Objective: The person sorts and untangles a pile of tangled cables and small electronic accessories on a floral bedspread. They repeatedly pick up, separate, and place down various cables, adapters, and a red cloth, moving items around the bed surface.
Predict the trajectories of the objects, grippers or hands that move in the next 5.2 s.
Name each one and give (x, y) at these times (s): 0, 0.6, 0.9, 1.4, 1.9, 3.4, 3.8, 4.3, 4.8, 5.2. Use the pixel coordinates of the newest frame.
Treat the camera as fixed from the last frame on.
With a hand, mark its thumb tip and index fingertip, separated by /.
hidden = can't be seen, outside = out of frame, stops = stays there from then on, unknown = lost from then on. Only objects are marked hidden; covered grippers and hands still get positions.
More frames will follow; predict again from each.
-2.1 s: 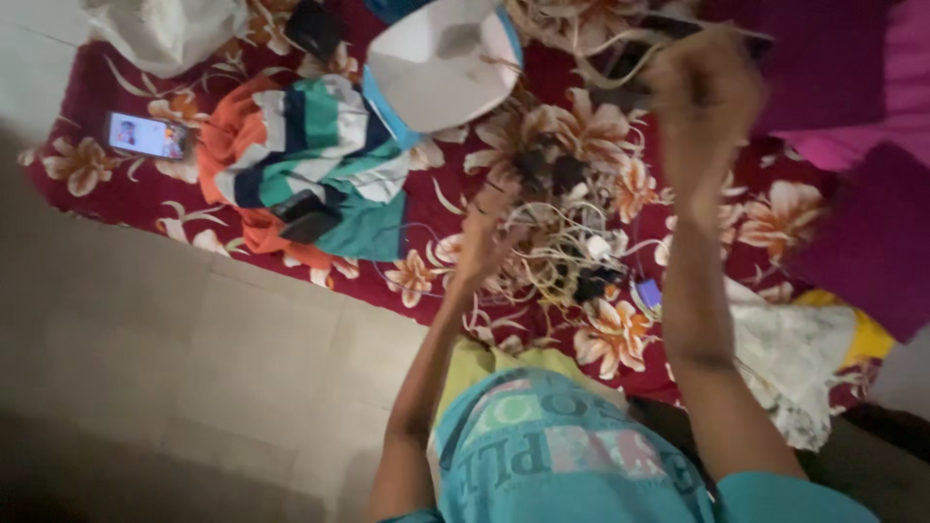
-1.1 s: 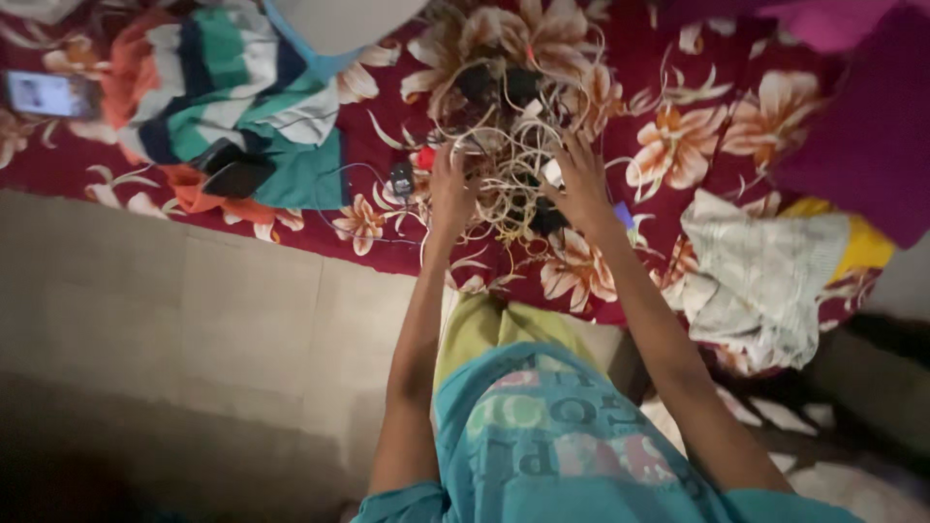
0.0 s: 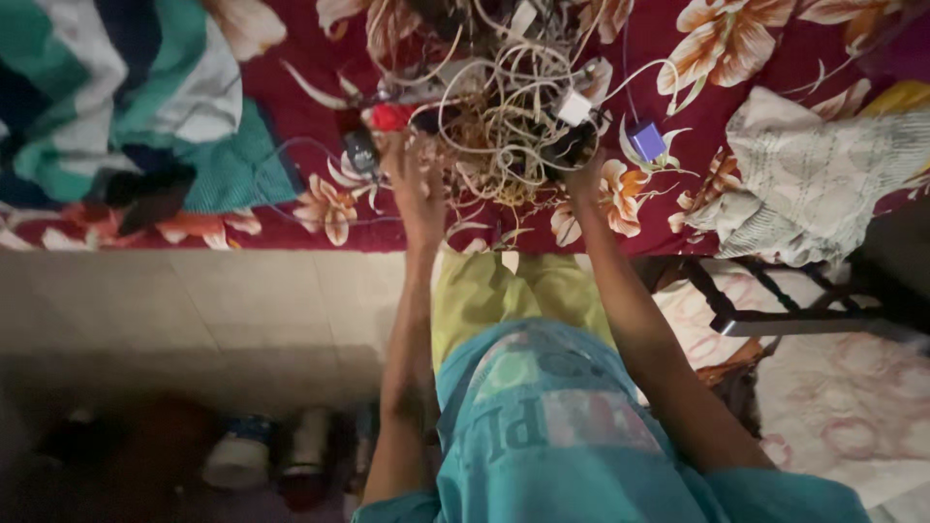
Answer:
grey remote control: (450, 78) (450, 78) (450, 78) (363, 80) (380, 52) (447, 153) (494, 189) (507, 156) (497, 176) (508, 154)
red cloth: (389, 116) (389, 116) (363, 97) (326, 122) (319, 148) (475, 239) (436, 181) (551, 241) (397, 165) (458, 157)
black cloth: (571, 148) (683, 148) (834, 45) (778, 37) stops
left hand: (431, 160)/(423, 131) (462, 200)/(448, 176) (363, 108)/(338, 80) (301, 148)/(299, 143) (367, 161)/(321, 149) (449, 178)/(433, 166) (449, 158)/(446, 144) (560, 203)/(521, 176) (442, 138)/(418, 125) (478, 159)/(483, 145)
right hand: (548, 154)/(593, 126) (616, 121)/(653, 77) (648, 87)/(671, 51) (392, 108)/(386, 103) (407, 73)/(390, 22) (502, 180)/(482, 166) (541, 183)/(512, 178) (565, 171)/(536, 205) (546, 205)/(522, 176) (525, 213)/(557, 163)

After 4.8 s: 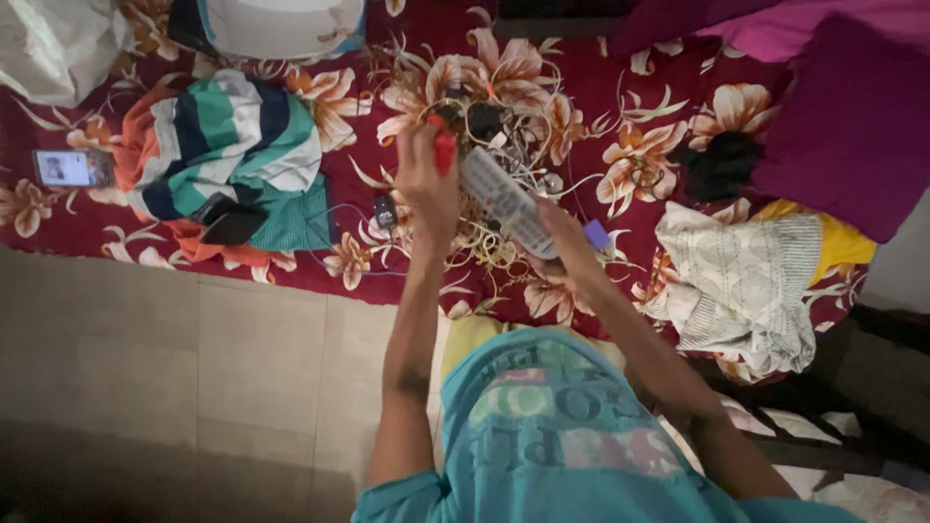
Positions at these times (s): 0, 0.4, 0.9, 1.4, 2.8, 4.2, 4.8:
white and blue cardboard box: (279, 26) (279, 26) (279, 26) (279, 26) (371, 56) outside (315, 22)
grey remote control: (506, 200) (514, 177) (525, 191) (511, 181) (379, 32) (335, 8) (335, 8)
red cloth: (440, 145) (478, 153) (491, 175) (548, 239) hidden hidden (446, 119)
left hand: (469, 149)/(456, 132) (492, 176)/(496, 161) (512, 185)/(513, 174) (538, 216)/(536, 208) (411, 154)/(408, 141) (381, 103)/(377, 95) (450, 120)/(441, 106)
right hand: (540, 211)/(524, 200) (525, 219)/(546, 173) (527, 224)/(548, 182) (542, 226)/(549, 180) (396, 51)/(402, 20) unknown

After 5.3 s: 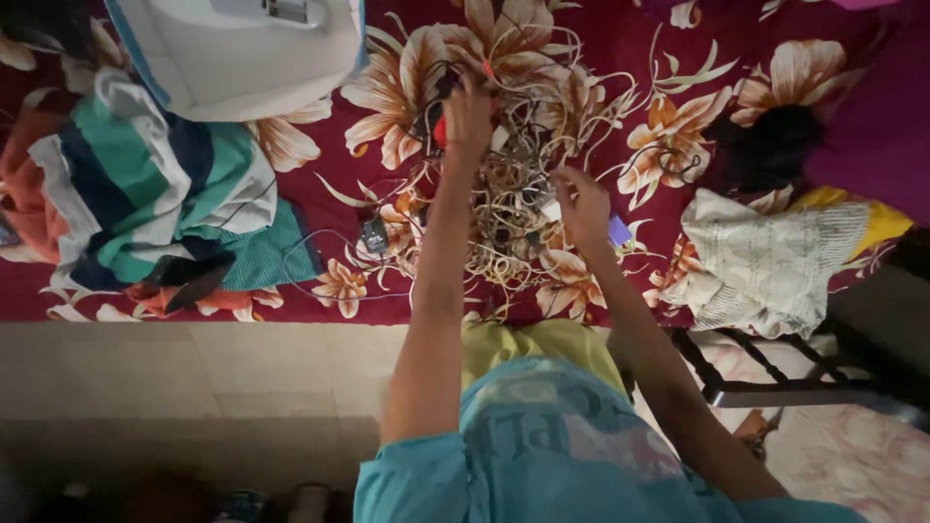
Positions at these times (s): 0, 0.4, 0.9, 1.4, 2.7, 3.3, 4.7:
red cloth: (443, 131) (500, 238) (510, 242) (373, 283) (421, 237) (516, 294) (534, 285)
black power adapter with cord: (496, 110) (515, 204) hidden hidden (479, 278) (601, 333) (763, 331)
left hand: (482, 114)/(475, 99) (516, 209)/(489, 191) (483, 236)/(484, 223) (355, 278)/(346, 264) (423, 214)/(441, 224) (511, 277)/(505, 264) (543, 298)/(552, 291)
right hand: (553, 182)/(551, 171) (521, 221)/(530, 187) (528, 236)/(517, 215) (406, 93)/(389, 74) (476, 291)/(489, 239) (573, 319)/(620, 270) (669, 325)/(663, 285)

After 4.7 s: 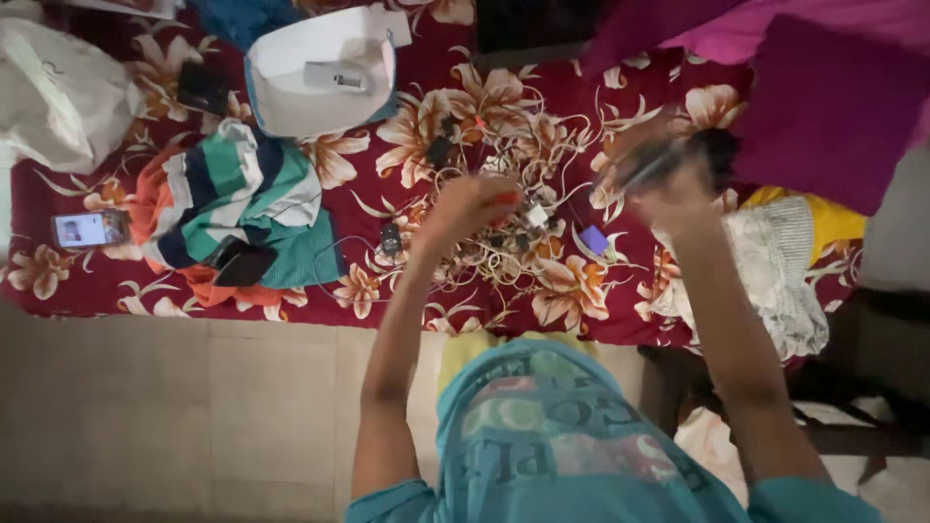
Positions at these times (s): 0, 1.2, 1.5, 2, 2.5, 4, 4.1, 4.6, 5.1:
red cloth: (504, 200) (472, 224) (521, 252) (493, 234) (545, 235) (507, 223) (509, 220) (503, 226) (495, 221)
black power adapter with cord: (654, 164) (573, 193) (662, 133) (635, 141) (618, 177) (564, 195) (560, 196) (559, 201) (549, 212)
left hand: (513, 211)/(519, 205) (544, 229)/(559, 207) (546, 230)/(559, 221) (556, 230)/(577, 201) (546, 230)/(553, 215) (516, 202)/(507, 184) (517, 200)/(512, 181) (524, 212)/(516, 200) (513, 208)/(494, 181)
right hand: (602, 198)/(593, 172) (561, 209)/(579, 172) (632, 160)/(660, 129) (604, 159)/(622, 145) (606, 185)/(623, 164) (571, 207)/(578, 169) (568, 211)/(574, 174) (557, 220)/(571, 179) (549, 226)/(560, 185)

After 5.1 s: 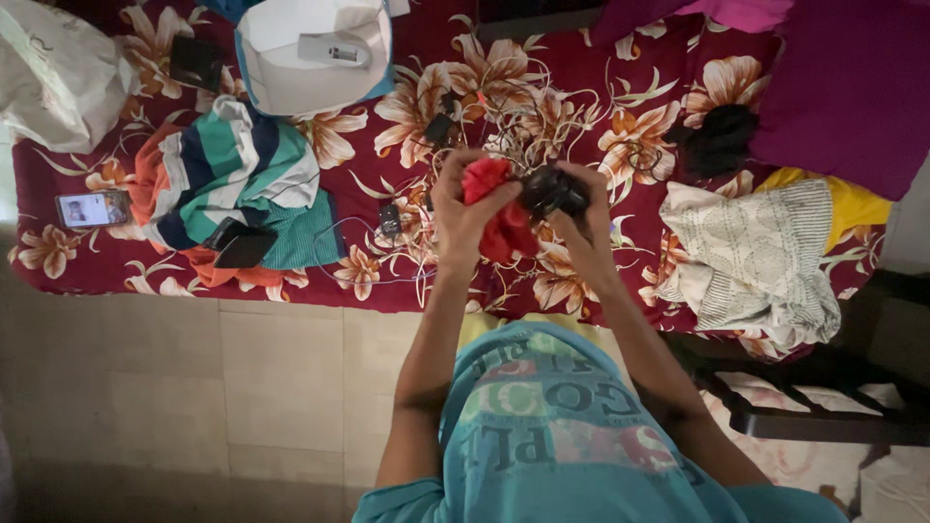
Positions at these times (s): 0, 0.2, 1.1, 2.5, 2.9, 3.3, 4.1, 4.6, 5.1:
red cloth: (497, 206) (515, 204) (518, 219) (351, 207) stops
black power adapter with cord: (555, 193) (563, 181) (560, 188) (522, 183) (507, 185) (504, 189) (486, 176) (420, 103) hidden
left hand: (518, 190)/(498, 161) (525, 198)/(513, 173) (519, 218)/(528, 193) (445, 187)/(445, 170) (462, 193)/(453, 177) (473, 205)/(476, 187) (472, 185)/(467, 167) (389, 157)/(369, 144) (372, 194)/(351, 172)
right hand: (554, 208)/(567, 165) (561, 201)/(574, 158) (559, 209)/(564, 163) (537, 180)/(528, 167) (519, 185)/(511, 163) (516, 208)/(504, 162) (502, 186)/(492, 154) (438, 97)/(439, 79) (537, 101)/(543, 88)

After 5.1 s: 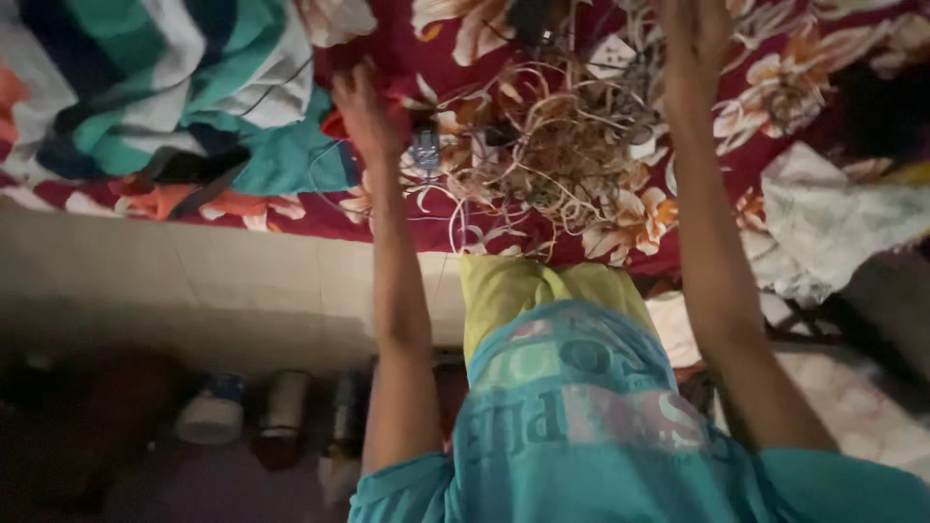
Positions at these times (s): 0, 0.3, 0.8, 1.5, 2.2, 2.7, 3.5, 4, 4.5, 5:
red cloth: (356, 121) (363, 137) (646, 211) (742, 285) (675, 305) (634, 330) (609, 329) (719, 290) (864, 422) (378, 226)
white charger with cable: (641, 147) (648, 156) (687, 236) (738, 369) (869, 420) (718, 434) outside outside outside outside
left hand: (384, 90)/(355, 53) (350, 137)/(314, 122) (639, 242)/(644, 204) (707, 267)/(689, 250) (679, 282)/(673, 270) (692, 347)/(714, 338) (668, 291)/(682, 276) (790, 251)/(813, 233) (864, 317)/(892, 306) (461, 146)/(498, 58)
right hand: (688, 8)/outside (633, 159)/(653, 134) (644, 214)/(667, 187) (659, 292)/(690, 257) (762, 287)/(816, 245) (665, 323)/(673, 274) outside outside (917, 414)/(918, 360) outside

